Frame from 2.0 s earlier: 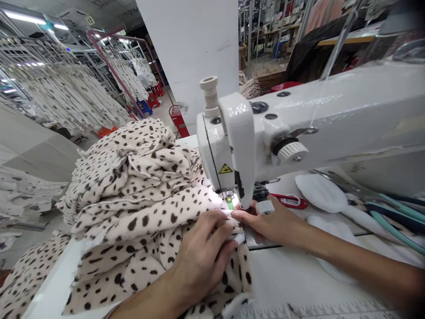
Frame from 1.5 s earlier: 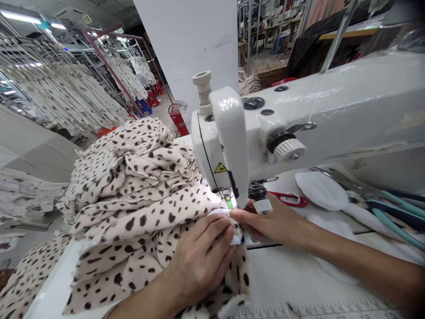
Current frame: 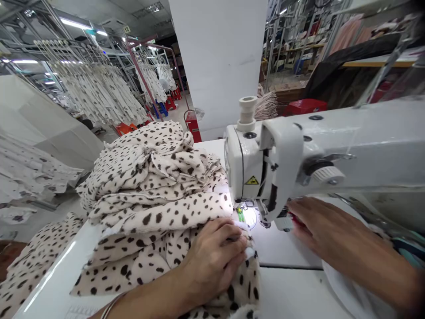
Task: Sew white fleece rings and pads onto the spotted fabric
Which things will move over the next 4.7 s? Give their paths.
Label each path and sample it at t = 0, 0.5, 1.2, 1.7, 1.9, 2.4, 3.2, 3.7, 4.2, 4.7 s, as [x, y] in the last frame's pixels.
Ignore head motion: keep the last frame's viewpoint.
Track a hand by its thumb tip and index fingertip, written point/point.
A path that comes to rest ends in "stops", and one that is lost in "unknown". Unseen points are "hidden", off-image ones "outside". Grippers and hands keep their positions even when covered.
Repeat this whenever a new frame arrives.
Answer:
red thread snips: [296, 219] [280, 222] [257, 227] [260, 231] [258, 226] [258, 225] [262, 229] [266, 229] [262, 232] [259, 225]
white fleece ring pad: [240, 237] [240, 240] [235, 227] [239, 234] [238, 228] [237, 227] [234, 224] stops
left hand: [243, 249]/[252, 245] [243, 251]/[251, 244] [237, 237]/[247, 230] [238, 240]/[248, 232] [239, 236]/[249, 229] [240, 235]/[246, 227] [241, 239]/[247, 231] [240, 251]/[245, 237] [237, 250]/[247, 238] [238, 241]/[243, 235]

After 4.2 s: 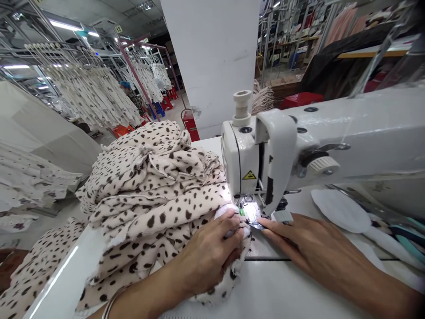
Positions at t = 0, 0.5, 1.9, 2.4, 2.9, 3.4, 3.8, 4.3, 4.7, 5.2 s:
cream spotted fabric piece: [166, 239] [163, 239] [165, 238] [165, 234] [162, 237] [159, 239] [144, 276] [152, 301] [149, 296] [151, 314]
red thread snips: [262, 228] [259, 220] [301, 221] stops
white fleece ring pad: [232, 220] [233, 219] hidden hidden hidden [224, 212] [223, 249] [213, 260] [209, 259] [193, 265]
left hand: [239, 246]/[248, 234] [239, 237]/[244, 231] [231, 222]/[242, 224] [227, 215]/[238, 223] [228, 214]/[240, 222] [220, 217]/[230, 209] [225, 257]/[219, 252] [207, 232]/[206, 234] [210, 253]/[202, 245] [188, 263]/[188, 277]
right hand: [272, 229]/[260, 222] [267, 222]/[264, 222] [259, 264]/[234, 260] [262, 258]/[236, 252] [258, 270]/[237, 256] [261, 248]/[248, 245] [279, 217]/[278, 221] [229, 267]/[233, 238] [227, 268]/[222, 239] [253, 285]/[235, 291]

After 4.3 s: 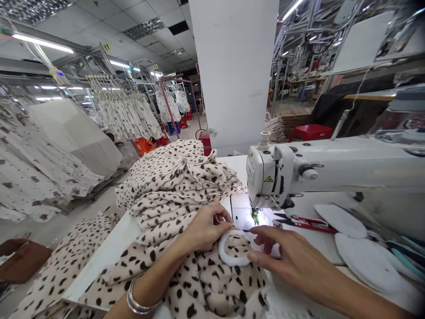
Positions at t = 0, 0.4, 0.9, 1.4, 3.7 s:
cream spotted fabric piece: [189, 270] [187, 265] [199, 265] [195, 264] [219, 254]
white fleece ring pad: [236, 247] [233, 247] [226, 241] [221, 239] [228, 201]
left hand: [233, 224]/[231, 227] [235, 239]/[228, 234] [220, 242]/[224, 246] [214, 224]/[217, 226] [245, 241]/[257, 229]
right hand: [251, 251]/[251, 236] [248, 257]/[243, 235] [271, 259]/[258, 261] [261, 260]/[249, 259] unknown

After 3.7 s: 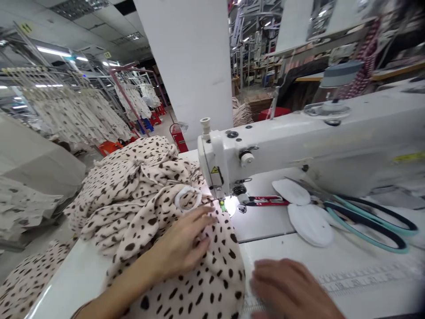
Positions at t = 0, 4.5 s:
cream spotted fabric piece: [179, 261] [170, 245]
red thread snips: [264, 201] [241, 219]
white fleece ring pad: [310, 224] [231, 237]
left hand: [207, 238]/[219, 222] [224, 235]/[231, 229]

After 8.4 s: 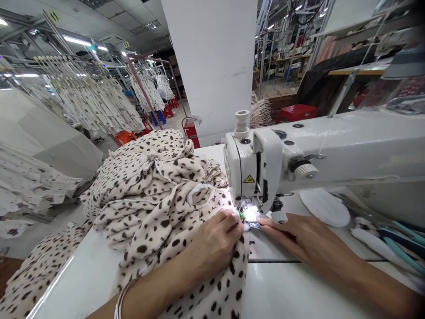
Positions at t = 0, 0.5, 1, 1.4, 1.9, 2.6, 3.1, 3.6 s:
cream spotted fabric piece: [179, 246] [178, 245] [177, 247] [181, 247] [186, 249] [172, 265] [186, 292] outside
red thread snips: [260, 226] [256, 220] [304, 223] stops
white fleece ring pad: [201, 196] [201, 196] [201, 196] [201, 196] [201, 196] [201, 196] [180, 210] hidden
white fleece ring pad: [231, 222] [230, 215] [227, 209] hidden hidden hidden [221, 237] [242, 282]
left hand: [235, 230]/[247, 228] [236, 222]/[244, 226] [229, 224]/[242, 221] [234, 219]/[239, 222] [223, 214]/[237, 218] [227, 236]/[240, 226] [176, 220]/[164, 210] outside/[224, 314]
right hand: [267, 227]/[279, 240] [261, 222]/[274, 232] [265, 241]/[251, 229] [246, 287]/[236, 273] [253, 291]/[237, 279] [254, 306]/[255, 301] [232, 243]/[252, 248] outside/[240, 301]

